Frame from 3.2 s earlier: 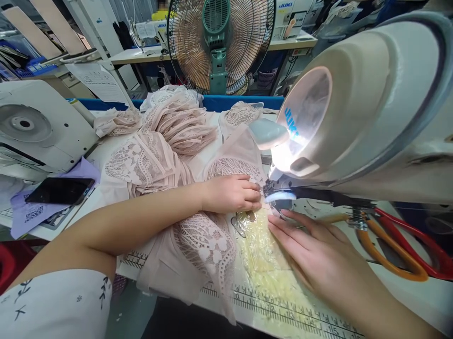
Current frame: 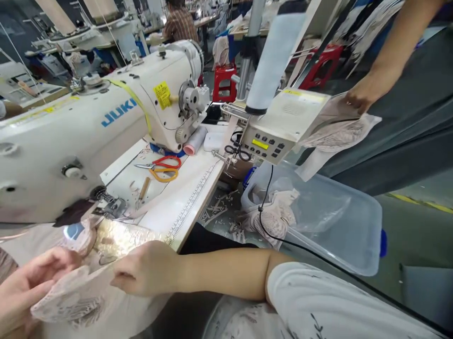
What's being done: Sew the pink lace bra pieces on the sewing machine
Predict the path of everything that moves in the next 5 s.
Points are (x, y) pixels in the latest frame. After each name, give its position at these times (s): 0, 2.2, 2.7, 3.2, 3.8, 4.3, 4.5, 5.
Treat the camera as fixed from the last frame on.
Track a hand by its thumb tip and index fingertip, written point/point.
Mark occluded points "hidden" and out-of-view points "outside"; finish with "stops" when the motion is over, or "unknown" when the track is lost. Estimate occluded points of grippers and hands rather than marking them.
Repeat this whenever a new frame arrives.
pink lace bra piece: (85, 301) hidden hidden (99, 319) (117, 297) (121, 291) (121, 285) (126, 279)

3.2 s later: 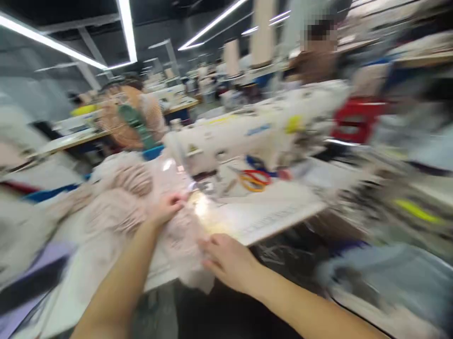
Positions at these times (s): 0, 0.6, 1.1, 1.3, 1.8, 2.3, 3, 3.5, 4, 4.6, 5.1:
pink lace bra piece: (185, 240) (198, 238) (201, 238) (203, 234) (206, 234) (206, 230) (205, 222) (200, 215) (195, 209) (193, 204) (185, 197)
right hand: (203, 257)/(197, 241) (211, 234)/(209, 234) (212, 229)/(210, 229) (212, 222)/(212, 222) (212, 215)/(210, 217) (212, 211)/(209, 212) (216, 213)/(210, 215) (216, 213)/(207, 206) unknown

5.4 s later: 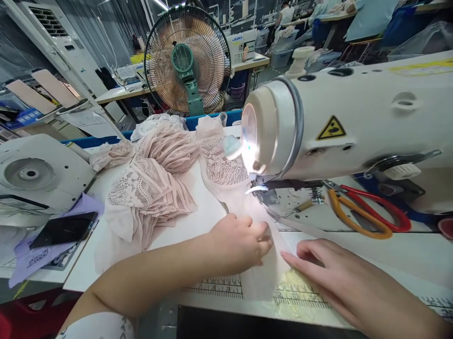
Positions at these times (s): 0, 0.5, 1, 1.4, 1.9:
pink lace bra piece: (234, 186) (232, 177) (230, 172) (231, 171) (229, 168)
left hand: (263, 265)/(268, 240) (250, 229)/(259, 227) (240, 215)/(252, 211) (242, 218)/(255, 214) (243, 213)/(251, 204)

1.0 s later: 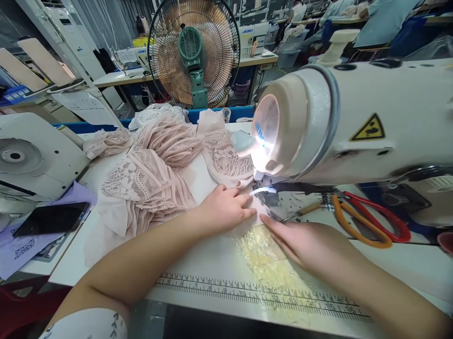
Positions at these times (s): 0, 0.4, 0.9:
right hand: (278, 235)/(260, 215) (276, 233)/(262, 213) (266, 223)/(260, 208)

